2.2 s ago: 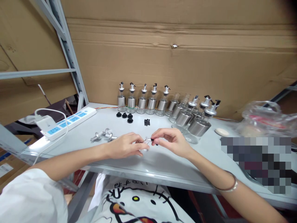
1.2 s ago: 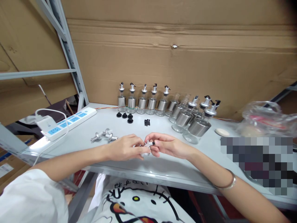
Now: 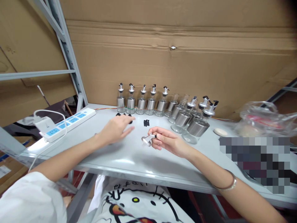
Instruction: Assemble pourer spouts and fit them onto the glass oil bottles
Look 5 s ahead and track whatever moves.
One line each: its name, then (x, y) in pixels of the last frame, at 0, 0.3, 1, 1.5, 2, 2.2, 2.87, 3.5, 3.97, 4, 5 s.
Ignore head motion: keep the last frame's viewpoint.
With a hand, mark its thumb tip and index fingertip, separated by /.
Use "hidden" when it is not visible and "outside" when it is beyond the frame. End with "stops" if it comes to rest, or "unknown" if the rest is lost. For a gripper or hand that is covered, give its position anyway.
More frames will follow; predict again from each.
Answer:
silver pourer spout: (148, 140) (147, 139) (151, 130) (157, 127) (157, 127) (157, 126) (161, 125) stops
black ribbed stopper: (129, 121) (129, 121) (136, 124) (135, 123) (134, 123) (134, 124) (135, 128) (133, 128) (137, 132) (137, 132) (137, 135)
left hand: (132, 128)/(134, 121) (125, 118)/(127, 117) (137, 124)/(134, 123) (136, 123)/(134, 121) (135, 123)/(133, 122) (136, 123)/(134, 123) (137, 126)/(136, 127) (135, 127)/(135, 126) (140, 134)/(138, 130) (140, 134)/(138, 130) (142, 137)/(139, 133)
right hand: (156, 135)/(149, 135) (155, 134)/(150, 134) (156, 129)/(156, 129) (163, 124)/(160, 125) (164, 122)/(161, 125) (163, 123)/(161, 125) (166, 121)/(164, 123) (167, 120)/(165, 122) (165, 121)/(163, 124) stops

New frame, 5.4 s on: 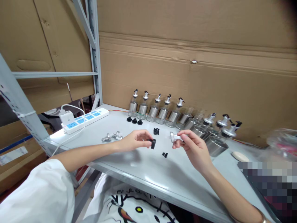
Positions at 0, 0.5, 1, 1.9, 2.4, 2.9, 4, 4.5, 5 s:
silver pourer spout: (174, 138) (174, 138) (173, 139) (166, 140) (167, 139) (162, 145) (157, 153) (154, 139) (153, 139)
black ribbed stopper: (153, 144) (151, 141) (151, 142) (151, 141) (152, 141) (154, 144) (153, 153) (151, 139) (151, 138)
left hand: (154, 146)/(151, 141) (152, 143)/(150, 139) (152, 143)/(150, 139) (152, 143)/(150, 139) (152, 143)/(151, 140) (154, 147)/(152, 140) (153, 155)/(155, 155) (151, 141)/(153, 142) (153, 140)/(151, 138)
right hand: (182, 135)/(179, 136) (181, 135)/(178, 136) (180, 136)/(176, 137) (172, 141)/(167, 140) (172, 142)/(168, 140) (164, 149)/(161, 145) (160, 155)/(159, 157) (154, 138)/(158, 143) (154, 139)/(158, 143)

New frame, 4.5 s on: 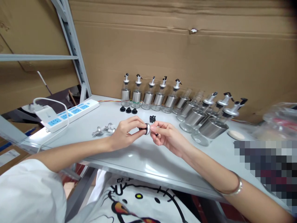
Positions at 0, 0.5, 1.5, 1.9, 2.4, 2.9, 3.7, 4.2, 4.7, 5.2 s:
silver pourer spout: (148, 129) (148, 128) (149, 126) (148, 125) (148, 128) (146, 131) (146, 133) (145, 137) stops
black ribbed stopper: (145, 129) (145, 128) (146, 128) (147, 129) (147, 132) (145, 135) (145, 137) (145, 141) stops
left hand: (146, 131)/(147, 132) (148, 130)/(145, 127) (145, 134)/(146, 127) (145, 132)/(145, 124) (146, 137)/(143, 129) (146, 140)/(142, 132) (144, 144)/(140, 136) (142, 147)/(139, 140) stops
right hand: (148, 128)/(154, 132) (149, 128)/(153, 132) (149, 132)/(146, 125) (148, 133)/(147, 126) (147, 136)/(146, 128) (147, 140)/(144, 132) (147, 144)/(145, 135) (147, 148)/(148, 143) (148, 150)/(148, 144) (143, 148)/(148, 144)

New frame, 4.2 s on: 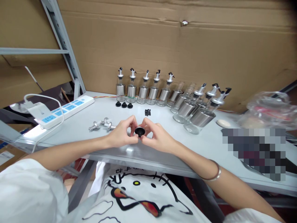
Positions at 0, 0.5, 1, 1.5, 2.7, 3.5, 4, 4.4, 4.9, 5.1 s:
black spout lever cap: hidden hidden hidden hidden hidden (155, 117) (158, 118) (150, 112) (143, 116) (143, 116)
left hand: (137, 137)/(134, 131) (137, 138)/(134, 132) (136, 138)/(135, 132) (140, 134)/(141, 126) (142, 134)/(144, 125) (140, 131)/(147, 126) (141, 131)/(145, 129) (141, 132)/(141, 116) stops
right hand: (142, 138)/(143, 133) (143, 139)/(143, 134) (138, 138)/(143, 135) (141, 131)/(145, 129) (144, 130)/(145, 129) (157, 118)/(156, 118) (162, 121)/(163, 123) (153, 114)/(154, 116) (149, 120)/(149, 122) (149, 121)/(149, 123)

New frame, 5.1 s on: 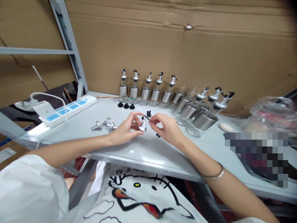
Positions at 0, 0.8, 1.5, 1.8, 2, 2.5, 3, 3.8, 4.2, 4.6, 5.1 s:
left hand: (143, 134)/(143, 116) (142, 131)/(146, 114) (142, 135)/(147, 119) (142, 134)/(145, 119) (143, 134)/(146, 115) (142, 133)/(148, 125) (143, 131)/(147, 126) (140, 127)/(146, 124) (141, 129)/(146, 127) (141, 131)/(147, 129) (141, 133)/(147, 131)
right hand: (151, 122)/(151, 124) (148, 124)/(150, 125) (144, 133)/(151, 131) (143, 136)/(149, 131) (145, 132)/(149, 128) (147, 128)/(149, 126) (147, 127)/(148, 126) (184, 89)/(177, 90) (190, 80)/(194, 87) (187, 85)/(193, 92) (186, 88)/(187, 95)

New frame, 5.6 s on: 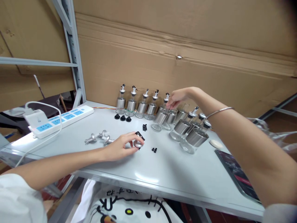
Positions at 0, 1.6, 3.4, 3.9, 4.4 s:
pair of open steel-sleeved glass bottles: (165, 117) (161, 126) stops
pair of open steel-sleeved glass bottles: (181, 116) hidden hidden hidden (207, 145)

